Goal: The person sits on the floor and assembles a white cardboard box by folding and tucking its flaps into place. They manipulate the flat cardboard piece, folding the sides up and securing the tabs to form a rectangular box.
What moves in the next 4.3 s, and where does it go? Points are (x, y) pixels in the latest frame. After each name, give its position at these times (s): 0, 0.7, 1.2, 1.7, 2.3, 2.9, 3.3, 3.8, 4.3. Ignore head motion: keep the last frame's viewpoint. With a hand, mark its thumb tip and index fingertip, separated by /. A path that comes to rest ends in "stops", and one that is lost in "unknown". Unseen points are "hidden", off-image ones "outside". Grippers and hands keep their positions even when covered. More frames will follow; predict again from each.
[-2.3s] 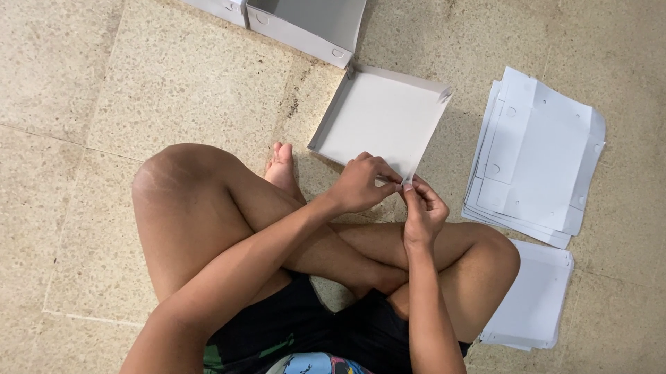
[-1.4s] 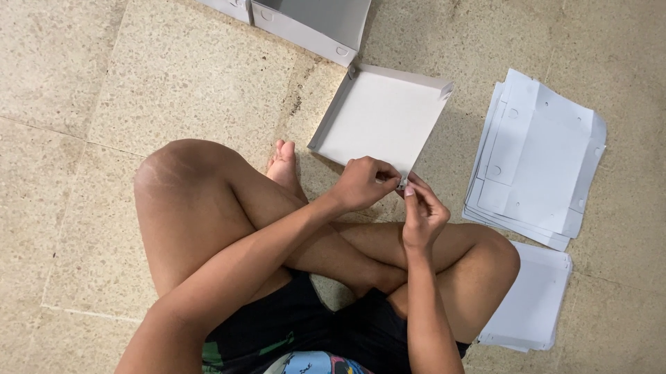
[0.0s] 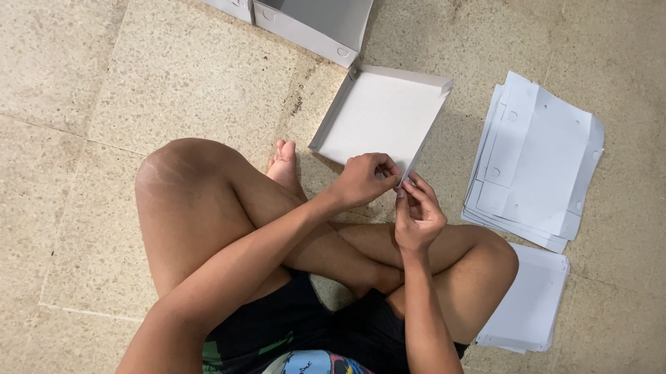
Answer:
shallow white cardboard box lid: (382, 118) (387, 129) (409, 147) (409, 148) (422, 150) (420, 138) (414, 150) (417, 223) (425, 231)
left hand: (400, 179)/(398, 180) (407, 198)/(401, 197) (405, 208)/(414, 180) (405, 209)/(378, 220) (403, 212)/(400, 198) (384, 168)/(394, 164) (376, 176)/(382, 177) (365, 244)/(353, 203) (356, 239)/(348, 205)
right hand: (401, 190)/(405, 182) (423, 192)/(427, 178) (439, 184)/(433, 180) (440, 184)/(436, 179) (441, 184)/(439, 182) (473, 191)/(493, 199) (465, 193)/(473, 188) (458, 277)/(462, 270) (465, 288)/(482, 264)

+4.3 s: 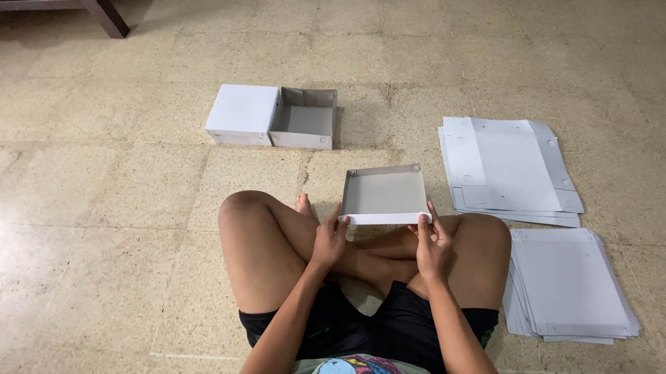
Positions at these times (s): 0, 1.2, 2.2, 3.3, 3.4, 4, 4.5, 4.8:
shallow white cardboard box lid: (385, 194) (355, 141) (342, 146) (336, 147) stops
left hand: (347, 216)/(339, 204) (373, 165)/(378, 163) (361, 158)/(362, 153) (359, 157)/(360, 155) (358, 157)/(359, 156) (361, 160)/(360, 158) stops
right hand: (423, 217)/(431, 201) (377, 179)/(388, 154) (370, 167)/(376, 163) (367, 166)/(369, 165) (366, 165)/(368, 165) (368, 166)/(373, 163) (367, 169)/(366, 164) (367, 173)/(366, 166)

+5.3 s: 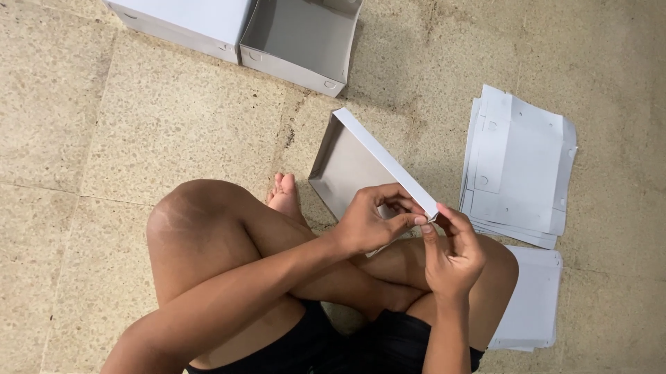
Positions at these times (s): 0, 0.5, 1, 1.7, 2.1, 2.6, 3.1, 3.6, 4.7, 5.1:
shallow white cardboard box lid: (366, 175) (389, 168) (372, 159) (385, 159) (390, 144) (390, 138) (390, 139) (393, 142) (387, 145) (392, 149)
left hand: (429, 221)/(424, 207) (426, 237)/(428, 231) (404, 214)/(401, 212) (313, 197)/(332, 182) (321, 176)/(331, 169) (327, 174)/(331, 177) (332, 172)/(337, 175) (336, 182)/(342, 167) (338, 184)/(334, 157) (338, 179)/(337, 150)
right hand: (424, 223)/(441, 206) (427, 235)/(436, 224) (410, 217)/(416, 199) (415, 215)/(409, 211) (423, 198)/(420, 198) (419, 193)/(417, 190) (416, 191)/(414, 194) (418, 200)/(422, 189) (413, 195)/(421, 180) (411, 186)/(417, 186)

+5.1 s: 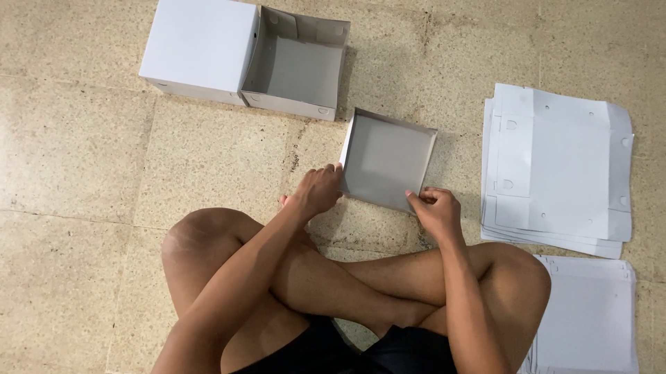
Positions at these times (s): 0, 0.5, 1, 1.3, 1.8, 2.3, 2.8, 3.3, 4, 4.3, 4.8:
shallow white cardboard box lid: (387, 161) (427, 176) (372, 176) (369, 173) (379, 164) (379, 172) (377, 173) (376, 171) (414, 167) (418, 171) (436, 202)
deep open cardboard box base: (297, 64) (297, 64) (297, 64) (297, 64) (297, 64) (297, 64) (297, 64) (297, 64) (297, 64) (319, 105) (356, 148)
left hand: (338, 196)/(336, 168) (379, 210)/(373, 174) (387, 224)/(385, 224) (364, 222)/(371, 217) (326, 186)/(323, 179) (319, 195)/(320, 193) (323, 198)/(323, 194) (325, 195)/(325, 195) (308, 142)/(313, 101) (332, 160)/(347, 155) (336, 194)/(336, 154)
right hand: (408, 196)/(419, 195) (431, 209)/(441, 209) (393, 233)/(426, 203) (410, 215)/(419, 206) (382, 216)/(401, 212) (392, 227)/(403, 223) (398, 228)/(404, 227) (403, 215)/(409, 216) (450, 190)/(440, 196) (454, 191)/(450, 198) (478, 212)/(482, 206)

